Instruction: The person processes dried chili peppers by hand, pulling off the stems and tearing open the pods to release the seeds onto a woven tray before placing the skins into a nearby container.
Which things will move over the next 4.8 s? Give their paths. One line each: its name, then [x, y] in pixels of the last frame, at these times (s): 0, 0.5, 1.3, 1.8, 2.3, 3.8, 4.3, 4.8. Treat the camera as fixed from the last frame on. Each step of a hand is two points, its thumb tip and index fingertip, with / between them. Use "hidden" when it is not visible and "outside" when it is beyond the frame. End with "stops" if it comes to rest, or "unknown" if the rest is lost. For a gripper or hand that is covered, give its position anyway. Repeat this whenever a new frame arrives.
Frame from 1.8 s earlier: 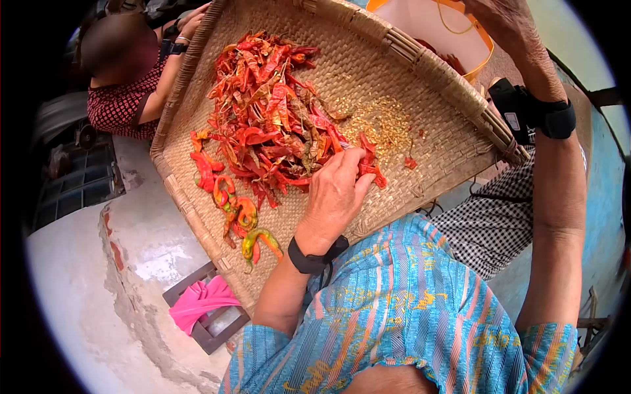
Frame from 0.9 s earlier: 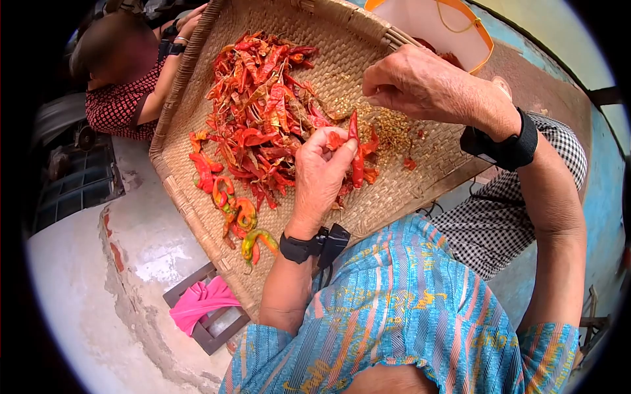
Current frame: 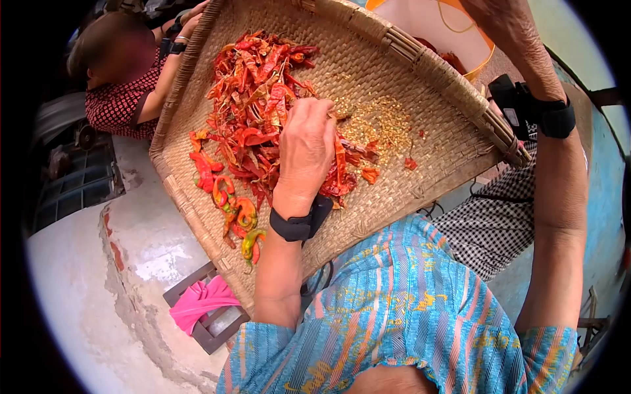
olive-brown dried chili: [336, 115] [348, 100] hidden hidden hidden hidden hidden hidden
dark red dried chili: hidden hidden [366, 146] [369, 111] [371, 122] hidden hidden hidden
orange-red dried chili: hidden hidden hidden [365, 151] [339, 117] [355, 111] hidden hidden
small crumpled red chili: hidden hidden hidden [368, 179] [368, 179] [368, 179] [368, 178] [365, 162]
left hand: [329, 114]/[329, 100] [349, 106]/[344, 100] [352, 147]/[354, 131] [367, 114]/[365, 110] [350, 116]/[302, 74] [354, 118]/[346, 100] [364, 180]/[360, 164] [356, 169]/[352, 166]
right hand: outside [375, 70]/[364, 39] outside [367, 104]/[368, 92] [366, 115]/[382, 110] [364, 123]/[370, 113] outside [361, 121]/[361, 113]

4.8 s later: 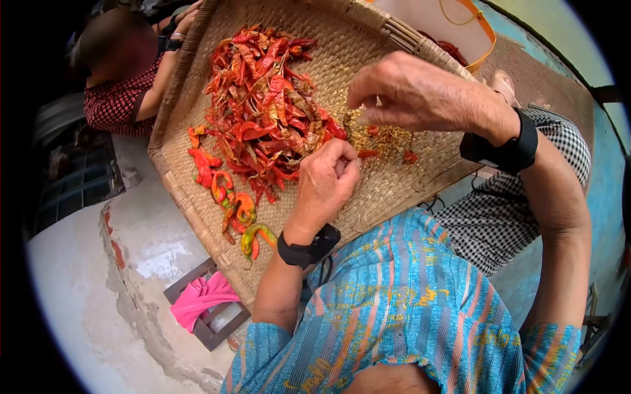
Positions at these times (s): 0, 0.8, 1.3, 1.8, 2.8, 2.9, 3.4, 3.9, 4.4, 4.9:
left hand: [355, 162]/[351, 159] [320, 192]/[313, 175] [345, 177]/[337, 144] [375, 154]/[368, 131] [318, 119]/[320, 102] [324, 117]/[324, 98] [362, 109]/[358, 95] [356, 105]/[354, 99] [338, 96]/[331, 74] [353, 109]/[354, 98]
right hand: [360, 112]/[359, 104] outside outside [385, 36]/[391, 31] outside outside [414, 6]/outside [356, 83]/[356, 71] outside [376, 88]/[376, 77]

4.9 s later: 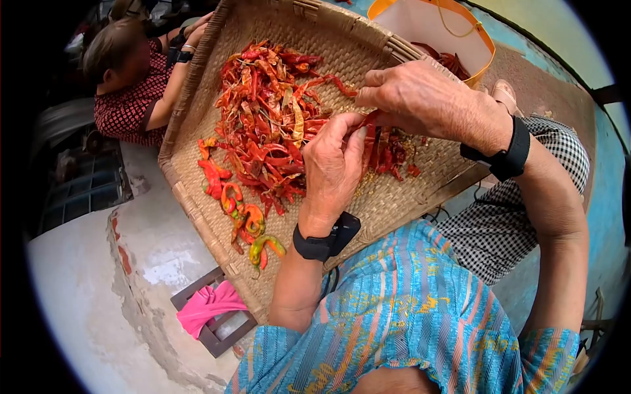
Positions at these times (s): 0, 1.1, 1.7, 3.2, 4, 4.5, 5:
slender red dried chili: [344, 89] [361, 82] [371, 85] hidden hidden hidden hidden
broad red dried chili: hidden hidden [337, 90] [368, 143] hidden hidden hidden
left hand: [358, 126]/[359, 115] [373, 111]/[366, 113] [351, 111]/[347, 109] [363, 128]/[358, 120] [382, 114]/[379, 102] [366, 114]/[364, 107] [341, 110]/[340, 103]
right hand: [379, 105]/[380, 95] [353, 88]/[363, 88] [360, 81]/[373, 93] [390, 41]/[392, 33] outside [372, 105]/[378, 96] outside

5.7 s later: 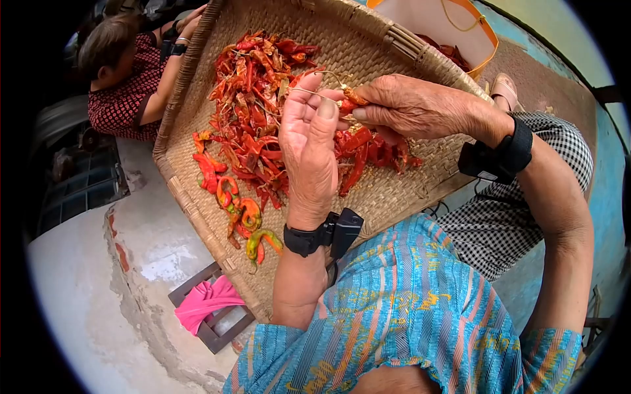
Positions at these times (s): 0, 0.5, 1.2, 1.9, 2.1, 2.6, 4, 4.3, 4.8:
flat orange-red dried chili: [350, 101] [349, 85] hidden hidden hidden hidden hidden hidden hidden
small maroon dried chili: hidden hidden hidden hidden hidden [398, 147] [396, 142] [389, 149] [384, 126]
left hand: [324, 92]/[324, 78] [338, 83]/[334, 78] [366, 108]/[364, 102] [372, 125]/[373, 116] [371, 122]/[370, 113] [369, 119]/[356, 107] [398, 148]/[397, 126] [400, 146]/[395, 136] [358, 114]/[355, 106]
right hand: [355, 116]/[365, 126] [366, 87]/[370, 75] [391, 55]/[386, 44] outside [423, 7]/outside [377, 40]/[383, 36] outside [427, 6]/outside [365, 117]/[369, 108]

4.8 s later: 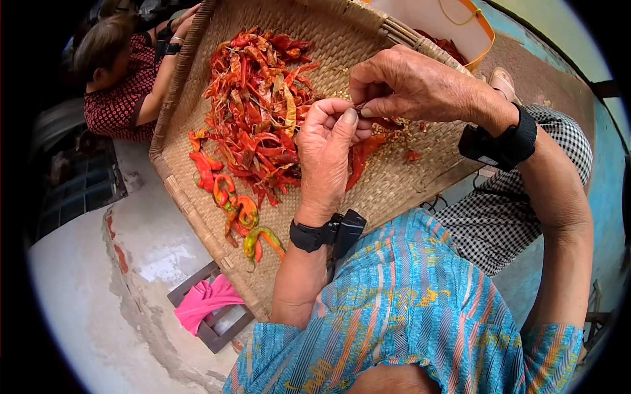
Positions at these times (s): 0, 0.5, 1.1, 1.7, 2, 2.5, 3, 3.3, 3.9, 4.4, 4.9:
small orange dried chili: [373, 143] [378, 140] [347, 102] [408, 36] [442, 5] hidden hidden hidden hidden hidden hidden
long curved red chili: [356, 167] [356, 167] [356, 167] [374, 141] [373, 128] [364, 81] [449, 20] hidden hidden hidden hidden
yellowish dried chili: hidden hidden hidden hidden hidden hidden hidden hidden [344, 125] [337, 110] [381, 19]
left hand: [353, 108]/[349, 100] [372, 142]/[374, 129] [346, 103]/[340, 97] [375, 151]/[368, 129] [376, 137]/[368, 120] [341, 115]/[334, 103] [282, 185]/[241, 158] [302, 180]/[266, 146] [330, 131]/[327, 113] [333, 112]/[327, 95] [346, 109]/[340, 94]
right hand: [360, 110]/[364, 101] outside [357, 122]/[361, 98] outside outside [363, 84]/[368, 72] outside outside [370, 42]/[367, 32] [349, 117]/[357, 101] [355, 58]/[348, 47]

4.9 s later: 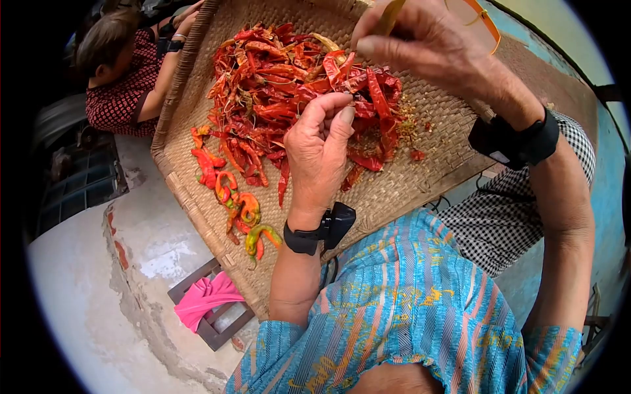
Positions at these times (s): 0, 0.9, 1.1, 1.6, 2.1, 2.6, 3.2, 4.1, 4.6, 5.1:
smooth bright red chili: [366, 161] [366, 161] [366, 161] [373, 159] [357, 150] [357, 138] [354, 130] [422, 14] hidden hidden
thin dark red chili: hidden hidden hidden hidden hidden hidden hidden [343, 167] [344, 169] [344, 151]
left hand: [352, 107]/[346, 92] [368, 121]/[361, 115] [359, 139]/[351, 129] [362, 158]/[361, 145] [352, 136]/[352, 134] [349, 129]/[347, 118] [344, 125]/[342, 122] [348, 170]/[337, 154] [343, 176]/[338, 167] [366, 150]/[357, 152]
right hand: [364, 56]/[355, 44] [369, 113]/[367, 102] [379, 61]/[380, 58] [382, 126]/[371, 113] [367, 107]/[378, 98] [351, 136]/[364, 120] outside outside outside [346, 151]/[353, 136]

